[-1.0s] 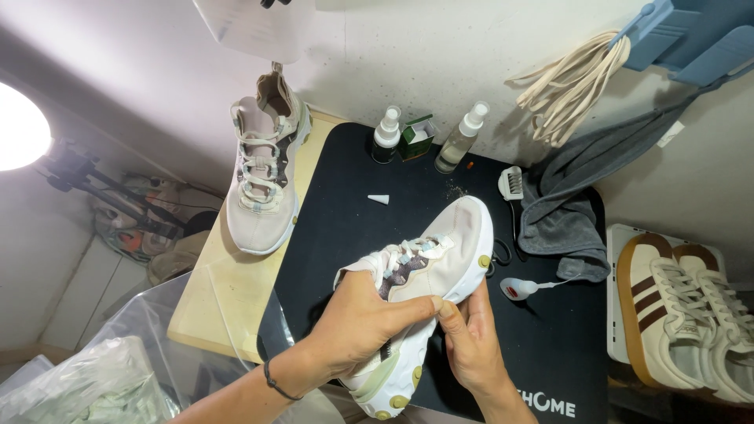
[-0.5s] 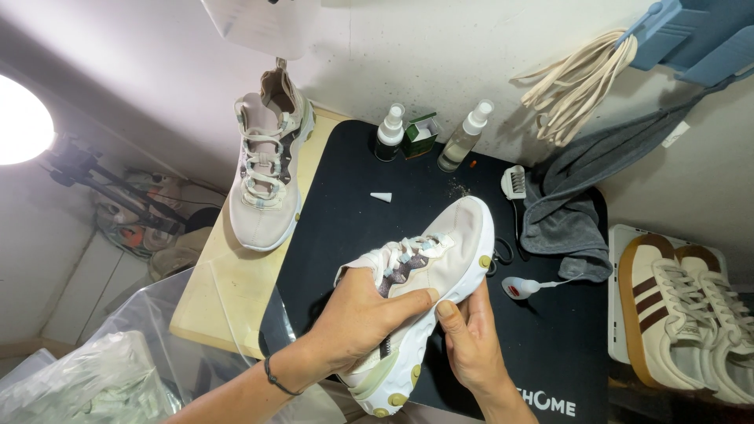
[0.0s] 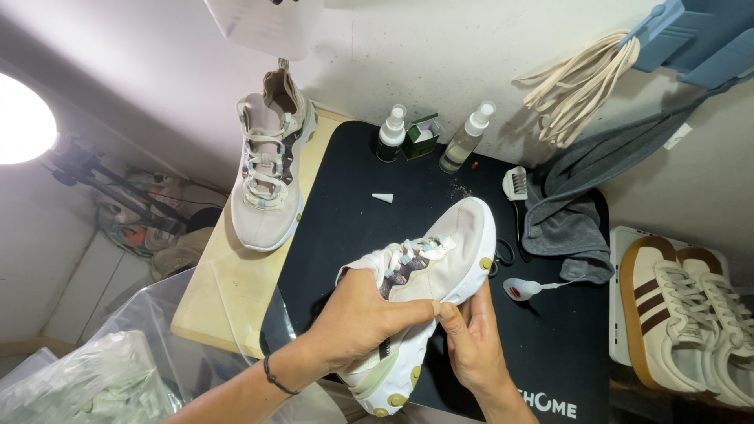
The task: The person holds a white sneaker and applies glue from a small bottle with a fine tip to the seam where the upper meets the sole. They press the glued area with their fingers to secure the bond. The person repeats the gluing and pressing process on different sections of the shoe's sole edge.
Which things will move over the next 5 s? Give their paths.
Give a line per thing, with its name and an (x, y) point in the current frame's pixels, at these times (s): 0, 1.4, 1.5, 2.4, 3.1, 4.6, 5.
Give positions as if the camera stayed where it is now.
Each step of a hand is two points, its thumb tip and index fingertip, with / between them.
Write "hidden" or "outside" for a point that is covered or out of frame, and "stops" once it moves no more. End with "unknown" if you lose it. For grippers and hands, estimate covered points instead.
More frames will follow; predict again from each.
left hand: (442, 307)/(438, 268) (437, 295)/(436, 276) (438, 294)/(436, 278) (438, 299)/(439, 281) (447, 304)/(446, 282) (444, 301)/(447, 279) (442, 299)/(446, 274)

